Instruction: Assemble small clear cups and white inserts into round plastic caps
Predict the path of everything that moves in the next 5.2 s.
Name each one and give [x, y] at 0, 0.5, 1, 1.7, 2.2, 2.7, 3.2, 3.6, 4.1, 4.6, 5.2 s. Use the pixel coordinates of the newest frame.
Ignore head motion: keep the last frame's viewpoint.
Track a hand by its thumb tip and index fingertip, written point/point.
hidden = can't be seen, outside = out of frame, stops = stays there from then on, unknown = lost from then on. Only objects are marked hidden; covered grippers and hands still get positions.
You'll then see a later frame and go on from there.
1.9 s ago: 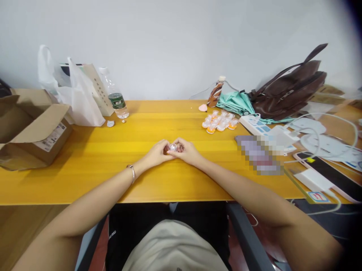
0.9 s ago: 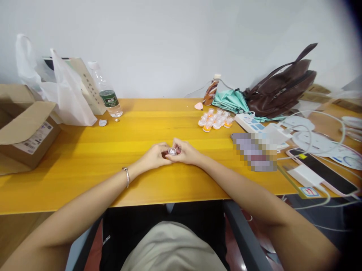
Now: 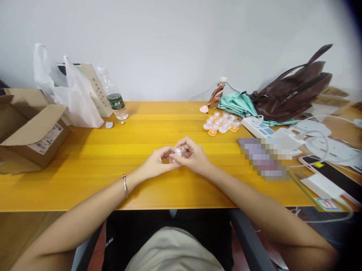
small clear plastic cup: [179, 151] hidden [171, 141] [173, 149] [173, 153] [173, 153] [173, 153] [172, 153] [189, 130] [188, 117] [187, 115]
round white plastic disc: [178, 153] [169, 148] [172, 152] [173, 152] [174, 155] stops
left hand: [181, 163]/[179, 156] [174, 155]/[174, 146] [175, 158]/[175, 153] [174, 160]/[174, 157] stops
right hand: [172, 155]/[177, 149] [167, 148]/[169, 133] [170, 147]/[174, 139] [169, 155]/[172, 149] [167, 158]/[173, 151] [168, 159]/[172, 151] [171, 159]/[172, 150] [171, 159]/[171, 151] [185, 132]/[189, 126] [187, 118]/[193, 111] [181, 132]/[189, 125]

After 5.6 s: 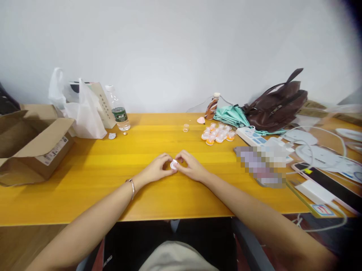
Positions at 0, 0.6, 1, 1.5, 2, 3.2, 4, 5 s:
small white patterned insert: [174, 163] [172, 164] [176, 156] [176, 154] [176, 159] [176, 161] [176, 161] [174, 157]
left hand: [176, 170]/[175, 165] [178, 172]/[172, 166] [177, 169]/[178, 165] [176, 168]/[176, 151] [174, 164]/[177, 159] [174, 166]/[175, 164] [174, 165]/[176, 161] [170, 156]/[173, 160]

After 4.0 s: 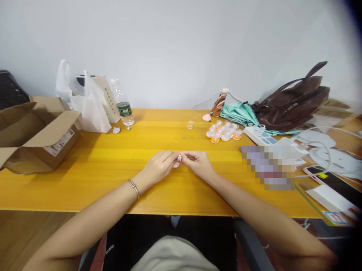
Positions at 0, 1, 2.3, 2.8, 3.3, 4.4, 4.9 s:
small white patterned insert: [179, 157] [176, 154] [175, 152] [179, 149] [186, 142] stops
small white patterned insert: hidden hidden [172, 150] [168, 147] [170, 148] [179, 149] [179, 149]
small white patterned insert: hidden hidden hidden [168, 150] [170, 151] [177, 152] [177, 151]
left hand: [176, 161]/[179, 158] [173, 152]/[176, 156] [173, 153]/[173, 156] [170, 149]/[170, 154] [172, 150]/[173, 155] [175, 153]/[178, 159] [178, 155]/[178, 158]
right hand: [181, 156]/[176, 159] [179, 156]/[176, 155] [175, 159]/[175, 149] [181, 152]/[179, 150] [187, 143]/[186, 142] [178, 153]/[181, 154] [178, 153]/[181, 156]

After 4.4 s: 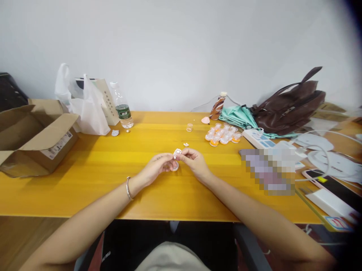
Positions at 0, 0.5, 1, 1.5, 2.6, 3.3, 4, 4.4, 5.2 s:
small white patterned insert: [178, 152] [177, 152] [176, 158] [176, 161] [176, 158] [179, 157] [176, 144] stops
small white patterned insert: [175, 155] [176, 154] [175, 159] [174, 161] [174, 158] [165, 154] [161, 154] [162, 154] [176, 138]
left hand: [174, 157]/[177, 162] [177, 158]/[176, 161] [177, 160]/[177, 166] [176, 159]/[176, 166] [176, 158]/[176, 164] [167, 151]/[168, 154] stops
right hand: [177, 156]/[180, 157] [177, 157]/[180, 159] [175, 161]/[173, 158] [176, 159]/[176, 160] [177, 156]/[177, 154] [179, 154]/[180, 153] [178, 144]/[175, 143] [177, 146]/[170, 141] [178, 140]/[177, 141]

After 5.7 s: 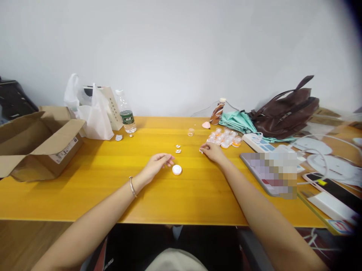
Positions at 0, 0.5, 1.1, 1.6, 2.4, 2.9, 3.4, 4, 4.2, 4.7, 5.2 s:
round white plastic disc: [177, 169] [177, 169] [177, 169] [177, 169] [177, 169] [180, 168] [180, 165] [164, 149] [164, 148] [164, 147] [171, 139]
left hand: [172, 154]/[174, 159] [172, 155]/[175, 160] [171, 156]/[172, 158] [180, 152]/[182, 146] [177, 167]/[179, 161] [181, 175]/[180, 168] [180, 170]/[179, 166] [165, 153]/[162, 147] [165, 154]/[162, 153] [166, 154]/[166, 152] [168, 144]/[170, 140]
right hand: [201, 148]/[202, 148] [205, 135]/[203, 133] [209, 139]/[207, 137] [202, 153]/[197, 150] [183, 172]/[183, 161] [181, 175]/[182, 167] [182, 174]/[182, 167] stops

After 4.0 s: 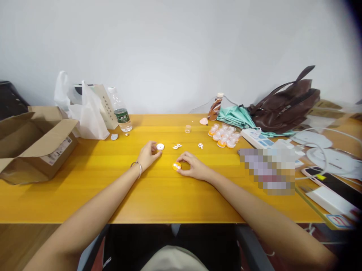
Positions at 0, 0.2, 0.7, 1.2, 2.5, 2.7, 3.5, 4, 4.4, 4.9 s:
round white plastic disc: [160, 147] [160, 147] [160, 145] [167, 137] stops
left hand: [161, 152]/[158, 145] [161, 152]/[158, 152] [162, 152]/[162, 150] [165, 142]/[166, 138] [177, 166]/[176, 166] [178, 166]/[176, 166] [175, 166]/[175, 166] [153, 151]/[151, 154] [152, 152]/[150, 154] [178, 167]/[179, 165]

